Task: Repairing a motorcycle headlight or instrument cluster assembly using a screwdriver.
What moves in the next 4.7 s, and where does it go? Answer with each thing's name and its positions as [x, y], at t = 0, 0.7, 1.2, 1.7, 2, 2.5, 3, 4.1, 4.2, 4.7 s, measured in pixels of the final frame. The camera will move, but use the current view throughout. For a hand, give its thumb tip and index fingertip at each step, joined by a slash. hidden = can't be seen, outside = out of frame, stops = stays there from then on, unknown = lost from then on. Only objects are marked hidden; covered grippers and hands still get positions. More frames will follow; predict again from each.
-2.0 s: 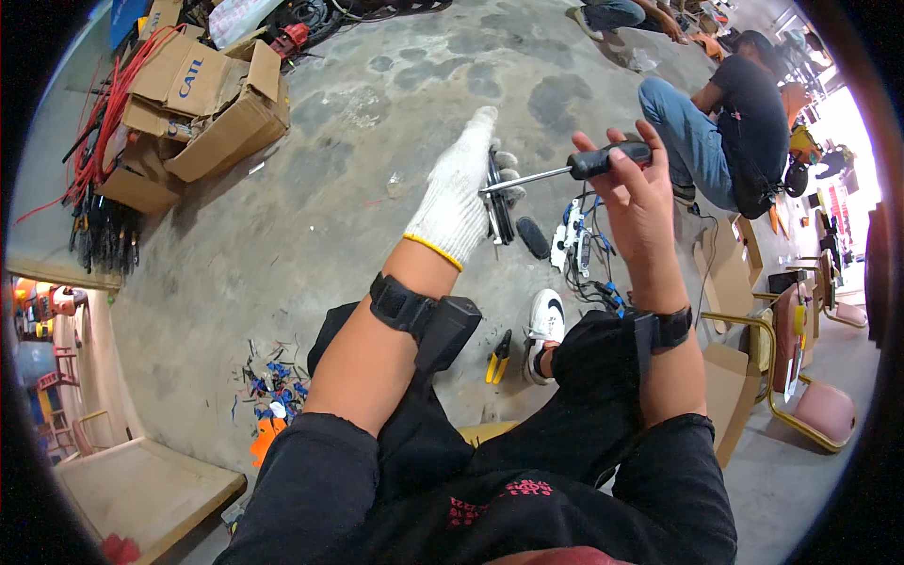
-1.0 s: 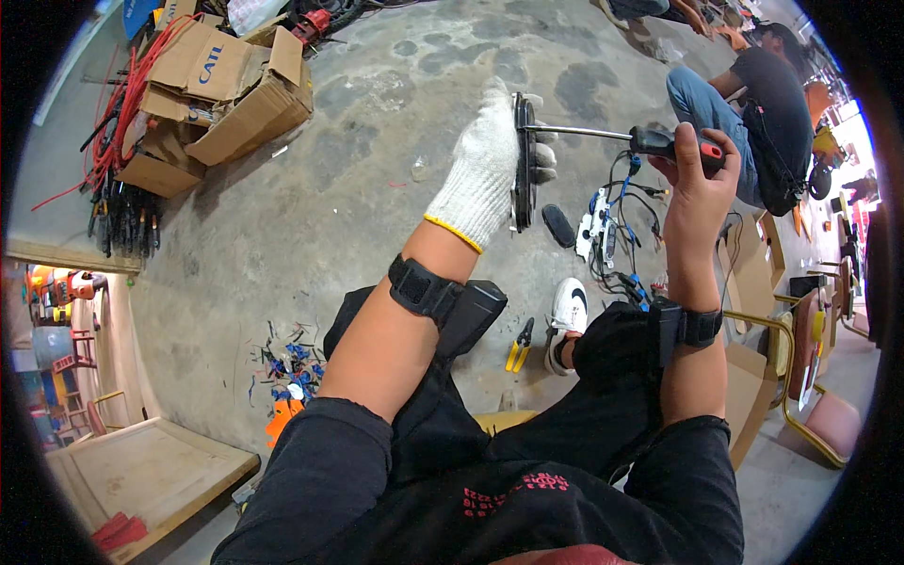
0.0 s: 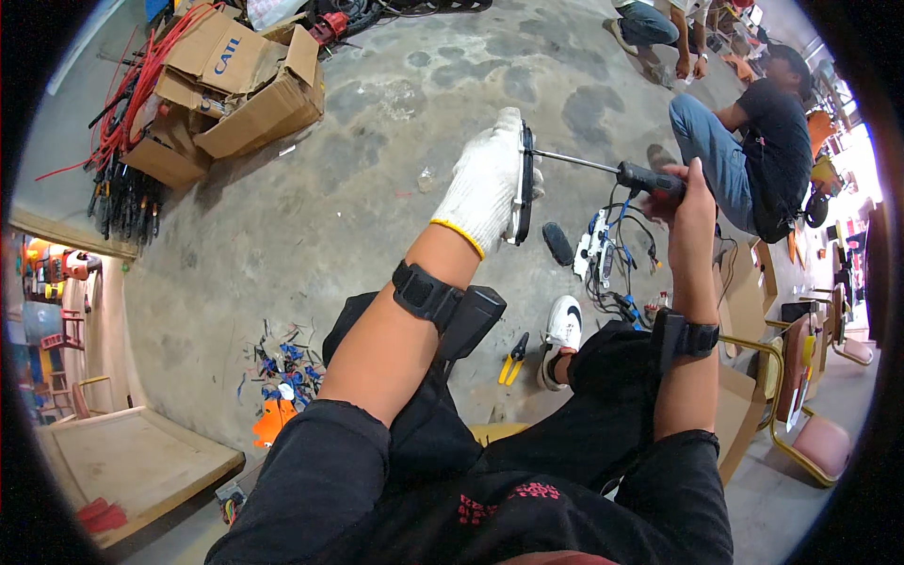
right hand: [687, 164]/[661, 168] [707, 164]/[698, 141] [683, 160]/[667, 161] [677, 166]/[660, 172] [704, 168]/[692, 141] [690, 169]/[677, 150] [678, 174]/[667, 152] [676, 169]/[658, 168] [670, 170]/[650, 180] [672, 170]/[656, 183]

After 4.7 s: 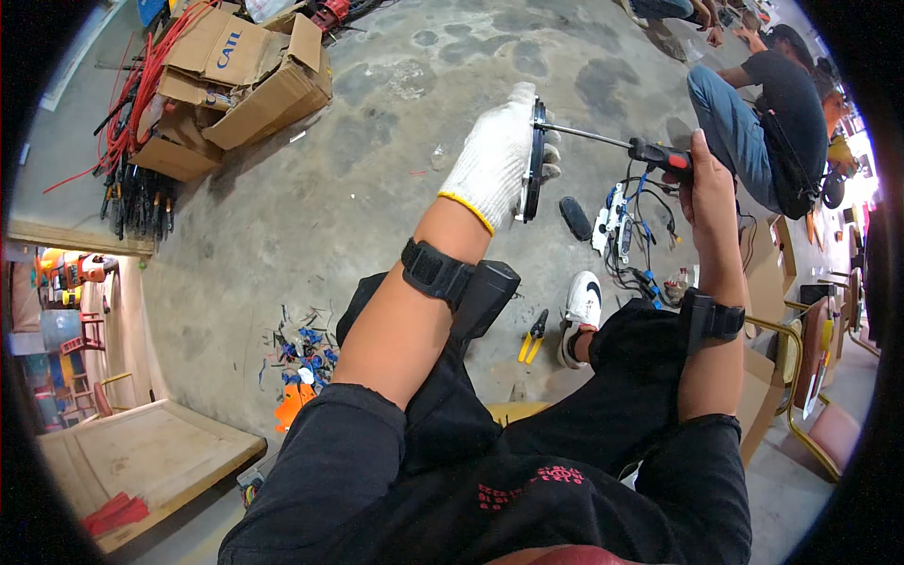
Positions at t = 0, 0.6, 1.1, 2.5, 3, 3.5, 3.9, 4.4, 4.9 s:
black headlight assembly: [534, 161] [527, 157] [531, 157] [516, 153] [507, 157] [541, 168] [531, 157] [498, 143] [467, 142]
screwdriver with black and red handle: [633, 148] [624, 142] [629, 144] [617, 139] [617, 135] [583, 121] [675, 194] hidden hidden
left hand: [526, 85]/[549, 125] [510, 83]/[537, 118] [517, 82]/[542, 120] [504, 80]/[526, 114] [495, 82]/[526, 117] [532, 95]/[558, 132] [523, 80]/[563, 120] [470, 59]/[492, 99] [423, 79]/[446, 108]
right hand: [688, 139]/[672, 153] [703, 134]/[673, 132] [692, 131]/[670, 144] [691, 135]/[671, 128] [683, 143]/[671, 139] [663, 132]/[647, 122] [717, 148]/[706, 148] [544, 236]/[547, 238] [530, 286]/[535, 294]

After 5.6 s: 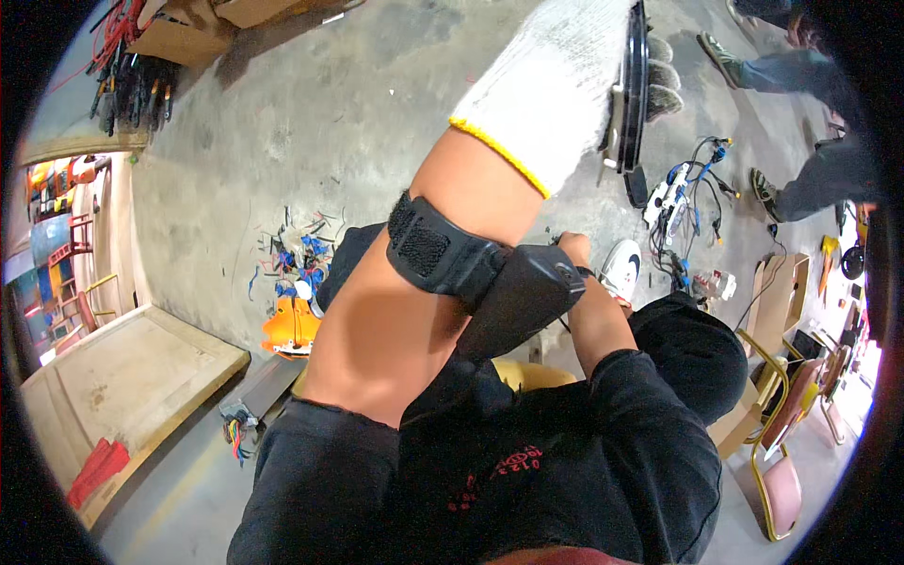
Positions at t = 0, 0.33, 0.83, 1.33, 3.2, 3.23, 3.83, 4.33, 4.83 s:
black headlight assembly: [630, 88] [649, 92] [684, 119] [690, 155] [696, 151] [697, 153] [699, 160] [680, 131] [670, 123]
screwdriver with black and red handle: hidden [600, 213] [751, 242] [742, 238] [768, 191] [764, 188] [758, 180] [763, 171] [756, 180]
left hand: outside/[646, 38] outside/[693, 58] [695, 13]/[722, 77] [723, 65]/[726, 111] [726, 65]/[714, 102] [727, 67]/[715, 103] [735, 77]/[719, 107] [691, 28]/[688, 70] [675, 21]/[680, 67]
right hand: [560, 233]/[566, 242] [608, 172]/[604, 172] [821, 160]/[806, 133] [713, 212]/[718, 197] [822, 193]/[807, 187] [821, 192]/[807, 186] [815, 187]/[800, 179] [835, 205]/[813, 176] [824, 205]/[801, 182]

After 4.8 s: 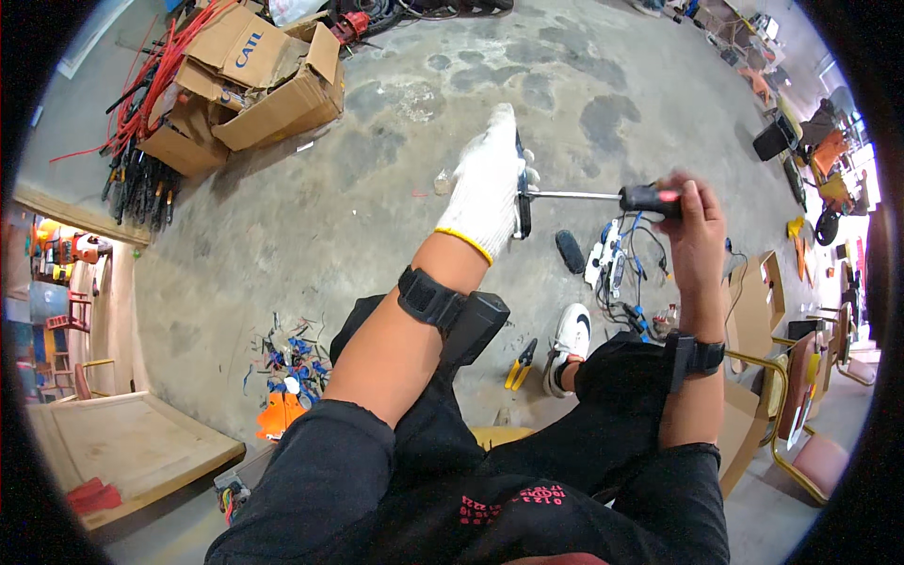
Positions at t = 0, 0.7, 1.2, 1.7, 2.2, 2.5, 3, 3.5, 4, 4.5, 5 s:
screwdriver with black and red handle: [621, 198] [616, 197] stops
left hand: [505, 110]/[520, 142] [497, 110]/[511, 141] [494, 111]/[510, 143] [484, 107]/[501, 139] [491, 109]/[507, 142] stops
right hand: [690, 180]/[669, 176] [704, 191]/[685, 165] [701, 194]/[688, 167] [672, 189]/[648, 198] [674, 185]/[655, 192] [683, 190]/[672, 172] [674, 191]/[661, 185] [676, 187]/[659, 202] [668, 202]/[659, 197] [675, 203]/[669, 183] [685, 195]/[669, 182]

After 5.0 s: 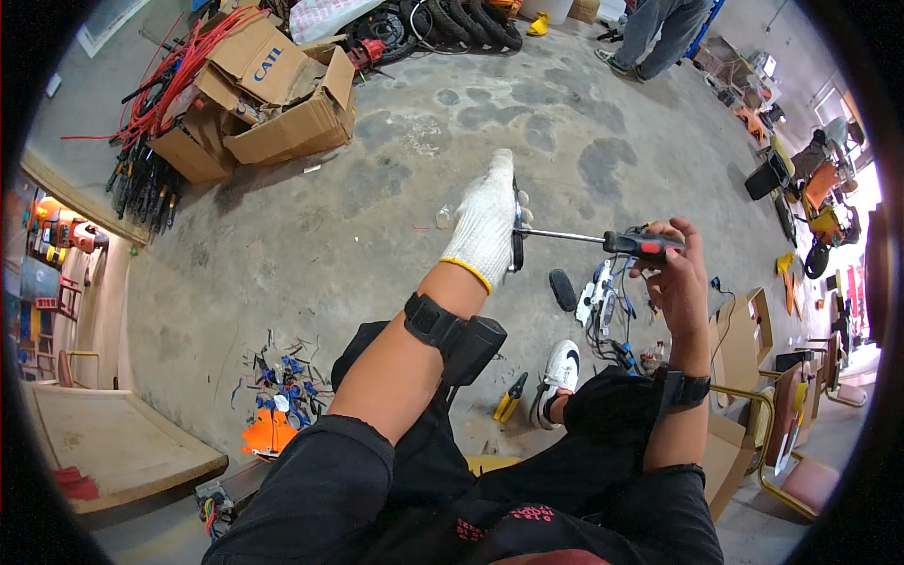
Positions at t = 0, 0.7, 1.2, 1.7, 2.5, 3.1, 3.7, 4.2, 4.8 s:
right hand: [675, 237]/[661, 225] [662, 244]/[662, 224] [667, 239]/[661, 226] [664, 233]/[653, 229] [656, 241]/[654, 227] [657, 240]/[653, 226] [654, 239]/[657, 220] [671, 231]/[658, 218] [672, 235]/[662, 221]

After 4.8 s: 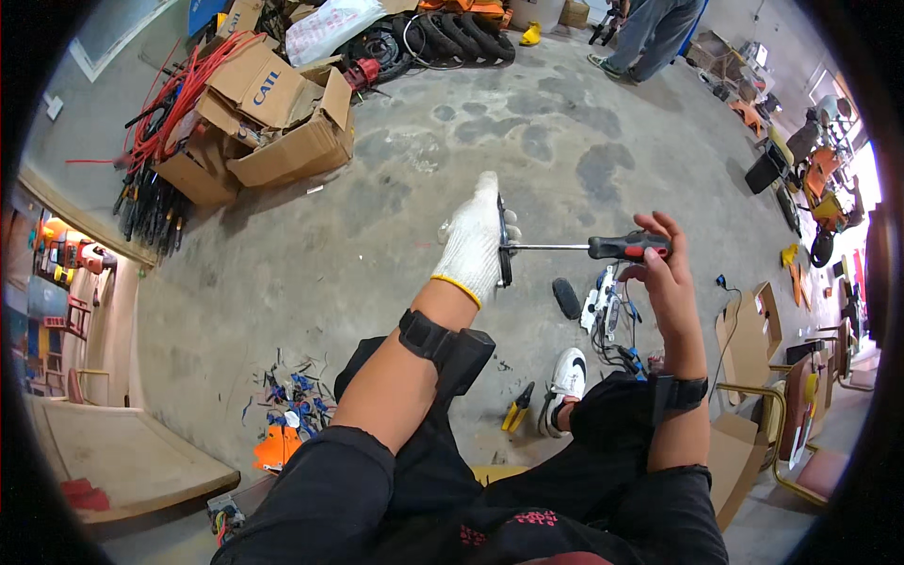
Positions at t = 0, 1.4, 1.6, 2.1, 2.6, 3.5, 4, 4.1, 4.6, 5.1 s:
right hand: [663, 236]/[653, 224] [643, 243]/[637, 250] [668, 226]/[648, 215] [657, 235]/[636, 246] [655, 235]/[637, 251] [647, 251]/[650, 229] [666, 238]/[659, 216] [664, 235]/[649, 237] [678, 235]/[649, 227] [665, 243]/[659, 218]

